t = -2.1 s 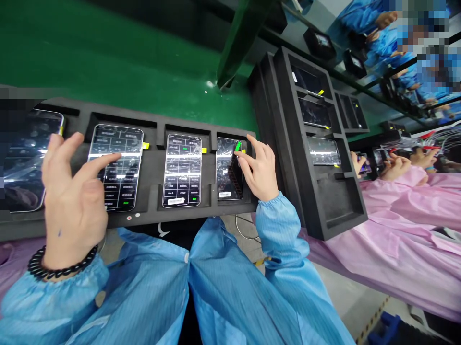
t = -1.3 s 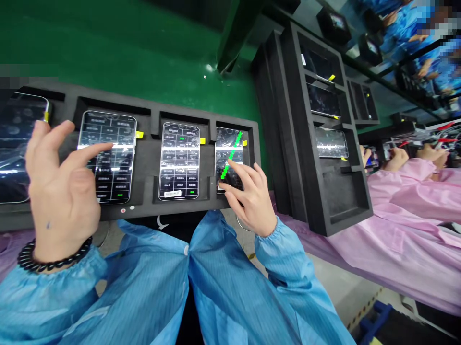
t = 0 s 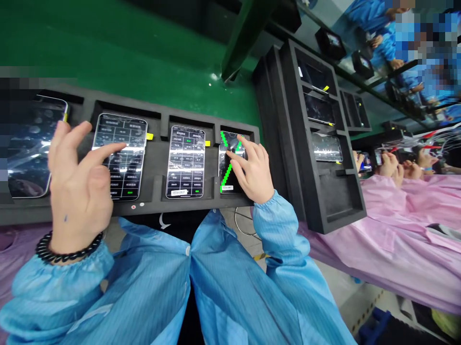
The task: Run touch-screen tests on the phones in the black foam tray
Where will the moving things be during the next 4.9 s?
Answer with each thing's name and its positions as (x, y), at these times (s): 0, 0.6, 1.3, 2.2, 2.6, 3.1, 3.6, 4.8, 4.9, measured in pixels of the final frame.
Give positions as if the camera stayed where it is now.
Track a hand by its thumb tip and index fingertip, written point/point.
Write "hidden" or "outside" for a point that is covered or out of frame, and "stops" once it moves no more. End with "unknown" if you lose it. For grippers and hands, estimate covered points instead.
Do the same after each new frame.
left hand: (106, 171)/(123, 140) (107, 171)/(125, 140) (106, 171)/(124, 139) (182, 142)/(191, 128) (192, 152)/(201, 141) (164, 153)/(180, 131) (155, 221)/(171, 188) (156, 222)/(167, 184) (158, 223)/(170, 187)
right hand: (231, 160)/(226, 154) (245, 192)/(236, 182) (252, 183)/(249, 185) (242, 155)/(242, 141) (254, 159)/(258, 141) (253, 175)/(263, 151) (231, 199)/(222, 186) (224, 201)/(225, 175) (224, 201)/(221, 177)

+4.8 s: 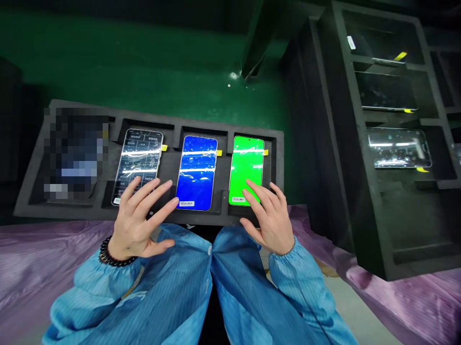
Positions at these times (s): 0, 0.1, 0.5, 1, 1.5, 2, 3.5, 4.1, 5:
smartphone with clear film and yellow tab: (246, 171) (246, 171) (246, 171) (246, 171) (246, 171) (246, 171) hidden (261, 175) (228, 253)
left hand: (171, 234)/(177, 200) (173, 235)/(181, 202) (173, 241)/(180, 200) (173, 242)/(180, 200) (175, 242)/(183, 200) (173, 238)/(182, 199) unknown
right hand: (241, 216)/(239, 189) (240, 215)/(236, 191) (240, 216)/(242, 189) (240, 216)/(236, 193) (242, 217)/(238, 192) (242, 217)/(239, 190) (285, 212)/(291, 180) (312, 214)/(317, 184) (262, 238)/(264, 255)

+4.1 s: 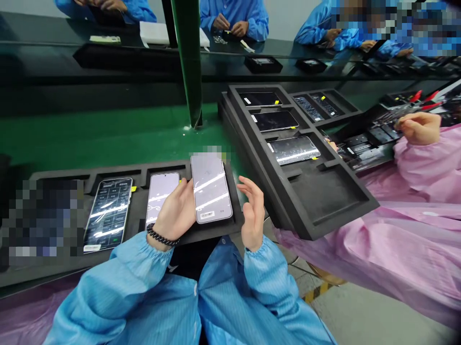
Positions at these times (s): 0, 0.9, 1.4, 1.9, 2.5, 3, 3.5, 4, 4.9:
smartphone with clear film and yellow tab: (211, 188) (173, 240) (176, 259) (168, 252) (182, 254) (183, 250) (184, 231) (215, 194) (204, 193)
left hand: (189, 178)/(209, 175) (145, 244)/(199, 244) (137, 266)/(195, 265) unknown
right hand: (246, 203)/(243, 181) (191, 217)/(204, 236) (180, 306)/(200, 289) (167, 235)/(186, 242) (200, 199)/(179, 203) (201, 181)/(179, 190) (247, 178)/(236, 174) (238, 194)/(234, 190) (239, 193)/(230, 193)

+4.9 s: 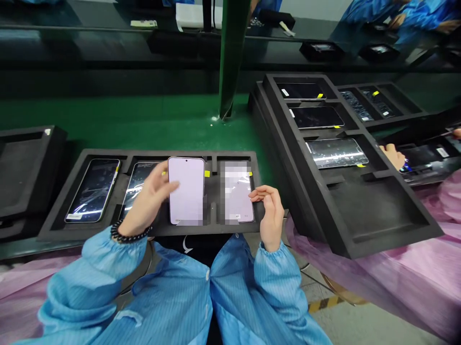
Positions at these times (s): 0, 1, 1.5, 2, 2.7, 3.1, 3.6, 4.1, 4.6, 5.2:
smartphone with clear film and yellow tab: (187, 191) (207, 250) (210, 268) (212, 248) (215, 245) (213, 243) (191, 214) (195, 189) stops
left hand: (184, 178)/(181, 162) (180, 228)/(224, 241) (176, 244)/(223, 248) (205, 221)/(232, 243) (178, 206)/(218, 205) (174, 203)/(214, 206) (158, 189)/(191, 186) (151, 194)/(158, 168) (177, 237)/(185, 212) (175, 243)/(181, 209)
right hand: (268, 194)/(257, 192) (219, 256)/(229, 260) (226, 321)/(236, 300) (201, 236)/(217, 244) (233, 188)/(211, 192) (229, 181)/(208, 187) (271, 207)/(264, 195) (255, 221)/(241, 217) (236, 229)/(229, 215) (237, 232)/(232, 210)

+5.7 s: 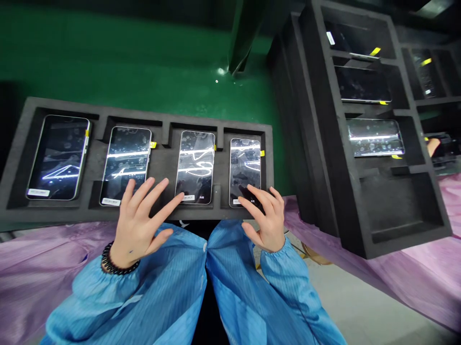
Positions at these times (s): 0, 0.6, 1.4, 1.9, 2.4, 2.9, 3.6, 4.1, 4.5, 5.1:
left hand: (174, 231)/(182, 195) (169, 233)/(172, 195) (173, 228)/(180, 195) (170, 231)/(175, 194) (161, 229)/(167, 190) (195, 177)/(204, 155) (199, 182)/(213, 168) (189, 175)/(203, 150) (176, 192)/(193, 165) (66, 182)/(18, 143)
right hand: (244, 220)/(238, 198) (243, 221)/(245, 196) (243, 222)/(240, 197) (243, 222)/(243, 195) (256, 224)/(248, 195) (265, 178)/(265, 156) (271, 180)/(259, 167) (273, 176)/(290, 153) (268, 186)/(289, 162) (249, 212)/(263, 195)

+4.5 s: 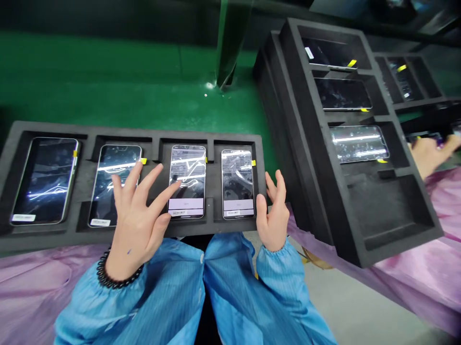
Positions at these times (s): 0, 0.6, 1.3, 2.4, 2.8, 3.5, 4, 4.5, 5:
left hand: (166, 209)/(182, 180) (51, 205)/(0, 170) (41, 217)/(5, 203) (108, 190)/(48, 166) (52, 232)/(41, 200) (39, 237)/(50, 198) (57, 232)/(80, 204) (37, 220)/(57, 182) (37, 217)/(49, 183)
right hand: (260, 196)/(279, 171) (241, 225)/(253, 208) (175, 186)/(163, 175) (174, 186)/(153, 161) (168, 191)/(151, 167) (154, 182)/(138, 165) (154, 196)/(139, 186) (141, 169)/(126, 160) (142, 177)/(125, 168)

